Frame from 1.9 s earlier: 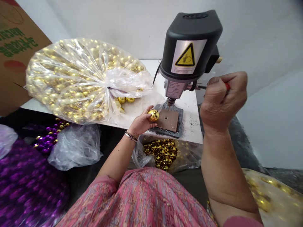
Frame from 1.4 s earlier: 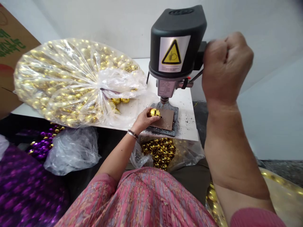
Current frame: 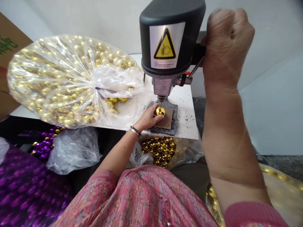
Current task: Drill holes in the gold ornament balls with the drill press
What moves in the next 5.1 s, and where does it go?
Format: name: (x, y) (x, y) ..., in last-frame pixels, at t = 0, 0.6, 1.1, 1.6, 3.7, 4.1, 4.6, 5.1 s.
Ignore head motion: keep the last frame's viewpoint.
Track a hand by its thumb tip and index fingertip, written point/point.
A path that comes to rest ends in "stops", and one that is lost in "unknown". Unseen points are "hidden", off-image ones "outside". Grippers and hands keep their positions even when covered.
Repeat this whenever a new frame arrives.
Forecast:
drill press lever with red knob: (217, 38) (216, 37) (226, 43) (202, 99) (216, 72) (220, 42) (219, 38) (219, 35)
gold ornament ball: (123, 98) (123, 98) (123, 98) (123, 98) (135, 103) (150, 111) (155, 111) (160, 112)
left hand: (162, 116)/(161, 106) (162, 115)/(161, 107) (163, 119)/(163, 106) (163, 119)/(163, 106) (139, 106)/(137, 105) (148, 107)/(153, 107) (158, 114)/(157, 108) (161, 118)/(161, 105)
right hand: (210, 12)/(213, 32) (212, 8)/(212, 27) (204, 29)/(222, 47) (190, 95)/(190, 98) (209, 53)/(207, 71) (215, 28)/(219, 44) (215, 16)/(212, 35) (215, 10)/(212, 31)

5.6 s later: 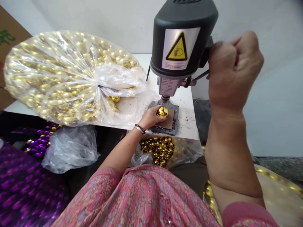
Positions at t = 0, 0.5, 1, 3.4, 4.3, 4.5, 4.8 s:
drill press lever with red knob: (232, 59) (209, 99) (203, 106) (226, 42) (230, 67) (217, 91) (206, 105)
gold ornament ball: hidden hidden hidden (157, 111) (163, 114) stops
left hand: (164, 119)/(164, 106) (165, 119)/(163, 106) (165, 119)/(165, 108) (161, 116)/(156, 108) (162, 120)/(161, 107) stops
right hand: (219, 40)/(228, 60) (197, 94)/(199, 98) (194, 101)/(193, 101) (221, 17)/(217, 39) (221, 49)/(225, 65) (207, 88)/(206, 94) (198, 100)/(194, 99)

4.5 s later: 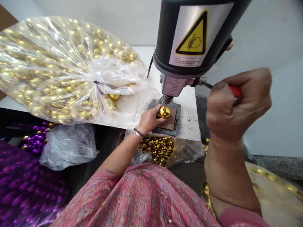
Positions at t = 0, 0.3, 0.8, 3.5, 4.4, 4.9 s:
drill press lever with red knob: (234, 93) (217, 109) (212, 112) (232, 86) (226, 89) (229, 89)
left hand: (162, 119)/(162, 105) (162, 119)/(162, 106) (163, 119)/(162, 106) (123, 108)/(128, 100) (117, 107)/(122, 101) (116, 114)/(114, 109)
right hand: (221, 89)/(219, 96) (207, 103)/(202, 101) (198, 108)/(198, 105) (219, 79)/(218, 84) (220, 73)/(207, 86) (221, 77)/(212, 87)

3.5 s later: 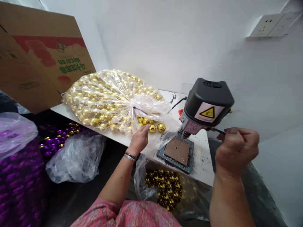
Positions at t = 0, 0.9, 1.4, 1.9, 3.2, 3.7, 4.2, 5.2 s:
drill press lever with red knob: (238, 137) (233, 138) (235, 139) (239, 141) hidden hidden (237, 111) (226, 153)
gold ornament ball: hidden hidden hidden (152, 140) (172, 144) (175, 144) (178, 145) (179, 145)
left hand: (144, 132)/(150, 127) (139, 130)/(143, 126) (135, 136)/(134, 131) (155, 145)/(151, 134) (176, 147)/(173, 143) (177, 148)/(175, 140) (180, 152)/(179, 140) (179, 151)/(180, 140)
right hand: (228, 130)/(227, 133) (227, 128)/(219, 133) (228, 130)/(223, 134) (238, 135)/(233, 136) unknown

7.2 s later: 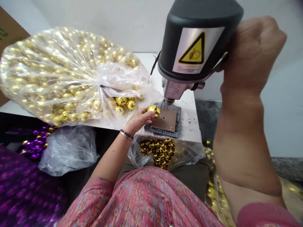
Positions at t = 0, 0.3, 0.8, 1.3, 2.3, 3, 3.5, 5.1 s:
drill press lever with red knob: (241, 43) (240, 39) (240, 42) (230, 66) (212, 114) (242, 71) (237, 78) (239, 44)
gold ornament ball: (154, 112) (158, 111) (163, 114) (165, 114) (166, 114) (164, 116) hidden hidden
left hand: (155, 112)/(156, 110) (161, 113)/(159, 110) (166, 118)/(163, 110) (167, 120)/(165, 110) (167, 120)/(166, 109) (167, 123)/(165, 115) (130, 108)/(132, 104) (161, 115)/(158, 110)
right hand: (241, 22)/(241, 41) (243, 17)/(238, 36) (236, 12)/(238, 33) unknown

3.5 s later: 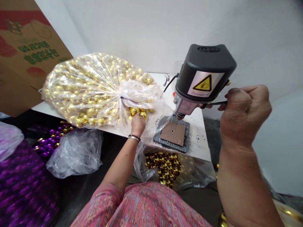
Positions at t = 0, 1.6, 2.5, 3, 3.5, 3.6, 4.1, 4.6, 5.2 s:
drill press lever with red knob: (241, 102) (241, 77) (242, 77) (240, 77) (241, 79) stops
gold ornament ball: hidden (167, 126) (169, 125) (166, 126) (163, 141) (163, 145) (165, 160) (160, 169) (163, 172)
left hand: (142, 117)/(144, 114) (171, 127)/(168, 122) (174, 128)/(172, 124) (168, 124)/(165, 123) (159, 135)/(167, 140) (158, 138)/(168, 144) (160, 156)/(167, 154) (159, 173)/(163, 157) (157, 170)/(166, 161)
right hand: (232, 90)/(230, 97) (235, 61)/(234, 73) (239, 60)/(236, 73) (237, 59)/(236, 73) (235, 85)/(233, 93) (212, 112)/(209, 116) (174, 166)/(170, 159) (171, 176)/(168, 172) (172, 179)/(169, 180)

